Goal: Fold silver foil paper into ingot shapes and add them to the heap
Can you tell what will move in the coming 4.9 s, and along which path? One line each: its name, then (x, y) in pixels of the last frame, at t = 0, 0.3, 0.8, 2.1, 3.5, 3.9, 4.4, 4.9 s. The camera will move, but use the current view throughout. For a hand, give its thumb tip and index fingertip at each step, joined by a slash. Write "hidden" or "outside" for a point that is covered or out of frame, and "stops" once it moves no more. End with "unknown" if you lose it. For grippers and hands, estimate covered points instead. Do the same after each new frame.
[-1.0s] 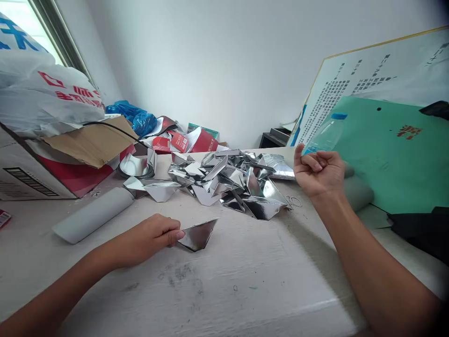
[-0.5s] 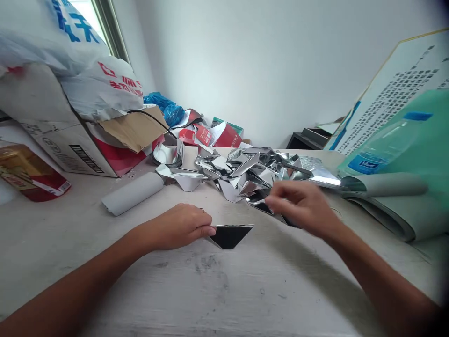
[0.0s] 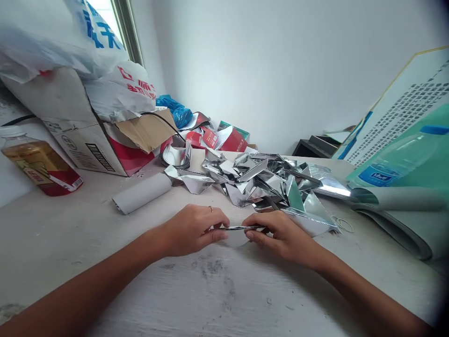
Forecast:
folded silver foil ingot: (237, 230) (238, 230) (237, 230) (240, 217) (242, 211) (243, 211) (242, 229) (240, 236)
left hand: (229, 231)/(227, 229) (226, 237)/(234, 223) (224, 227)/(228, 225) (229, 213)/(226, 219) (229, 214)/(208, 201) (229, 216)/(218, 201) (228, 235)/(220, 226) (230, 237)/(221, 235)
right hand: (246, 231)/(243, 234) (251, 227)/(248, 231) (249, 230)/(247, 235) (259, 223)/(243, 217) (261, 217)/(247, 208) (261, 216)/(254, 211) (261, 223)/(256, 225) (266, 228)/(249, 225)

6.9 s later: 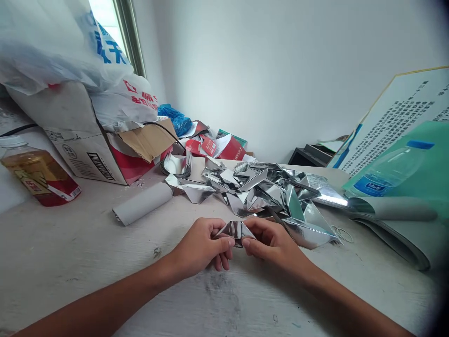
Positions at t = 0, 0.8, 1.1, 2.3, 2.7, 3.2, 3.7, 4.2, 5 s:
folded silver foil ingot: (236, 233) (238, 237) (237, 234) (240, 235) (240, 241) (240, 241) (240, 237) (242, 240) (243, 246)
left hand: (240, 242)/(232, 245) (234, 245)/(221, 249) (232, 240)/(224, 247) (231, 237)/(230, 228) (230, 236)/(225, 232) (227, 235)/(222, 238) (226, 227)/(221, 227) (229, 227)/(223, 227) (224, 229)/(215, 230)
right hand: (240, 242)/(236, 239) (241, 248)/(250, 252) (245, 243)/(248, 247) (262, 231)/(249, 229) (256, 227)/(250, 230) (257, 227)/(250, 230) (260, 240)/(251, 231) (264, 242)/(257, 230) (270, 251)/(264, 241)

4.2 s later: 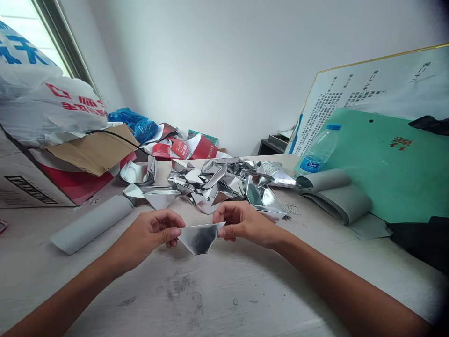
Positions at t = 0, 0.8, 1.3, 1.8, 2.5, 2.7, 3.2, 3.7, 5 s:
folded silver foil ingot: (200, 239) (199, 245) (200, 245) (201, 242) (201, 243) (201, 247) (201, 246) (199, 238) (204, 249)
left hand: (185, 229)/(183, 231) (178, 233)/(173, 236) (181, 235)/(175, 240) (185, 235)/(184, 244) (190, 246)/(186, 241) (190, 249)/(183, 245) (186, 250)/(183, 238) (191, 242)/(189, 237) (197, 249)/(196, 256)
right hand: (216, 236)/(215, 226) (220, 243)/(221, 235) (218, 239)/(212, 234) (217, 233)/(214, 233) (211, 239)/(217, 237) (212, 241)/(219, 240) (222, 249)/(218, 239) (222, 239)/(213, 239) (208, 243)/(209, 245)

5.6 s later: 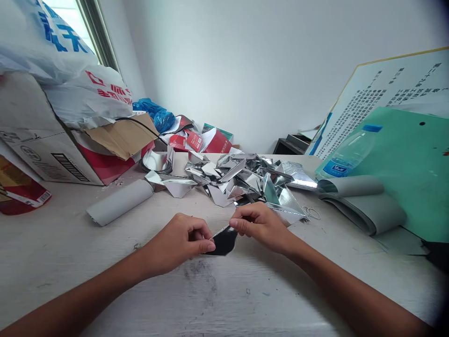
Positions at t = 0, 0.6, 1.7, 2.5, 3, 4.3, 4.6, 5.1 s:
folded silver foil ingot: (224, 242) (229, 237) (235, 241) (213, 230) (210, 227) (216, 222) stops
left hand: (216, 245)/(211, 249) (215, 244)/(211, 245) (222, 251)/(211, 255) (202, 211)/(190, 217) (197, 206)/(189, 214) (196, 211)/(189, 219) stops
right hand: (227, 225)/(236, 234) (232, 211)/(243, 224) (231, 217)/(247, 221) (227, 233)/(249, 238) (223, 228)/(242, 243) (234, 204)/(247, 219) (234, 205)/(243, 213) (234, 211)/(236, 212)

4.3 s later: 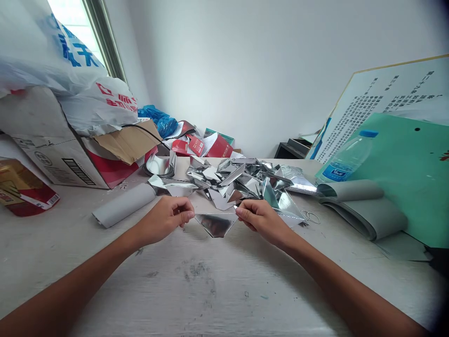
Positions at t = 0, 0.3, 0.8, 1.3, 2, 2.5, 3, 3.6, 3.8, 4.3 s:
folded silver foil ingot: (215, 225) (216, 221) (214, 224) (214, 224) (267, 168) (260, 176) (260, 177) hidden hidden hidden
curled grey-backed foil sheet: (124, 204) (124, 204) (124, 204) (124, 204) (124, 204) (131, 202) (137, 200) (175, 235) (193, 253) (193, 253)
left hand: (196, 213)/(189, 221) (196, 213)/(190, 218) (197, 214)/(192, 219) (194, 213)/(189, 220) (154, 184)/(153, 185) (147, 189)/(141, 186) (146, 183)/(144, 183) unknown
right hand: (233, 207)/(246, 222) (233, 209)/(242, 217) (233, 215)/(235, 216) (236, 218)/(237, 221) (284, 176)/(284, 176) (273, 184)/(271, 183) (274, 184)/(272, 183) (236, 215)/(231, 202) (215, 240)/(215, 221) (218, 238)/(230, 238)

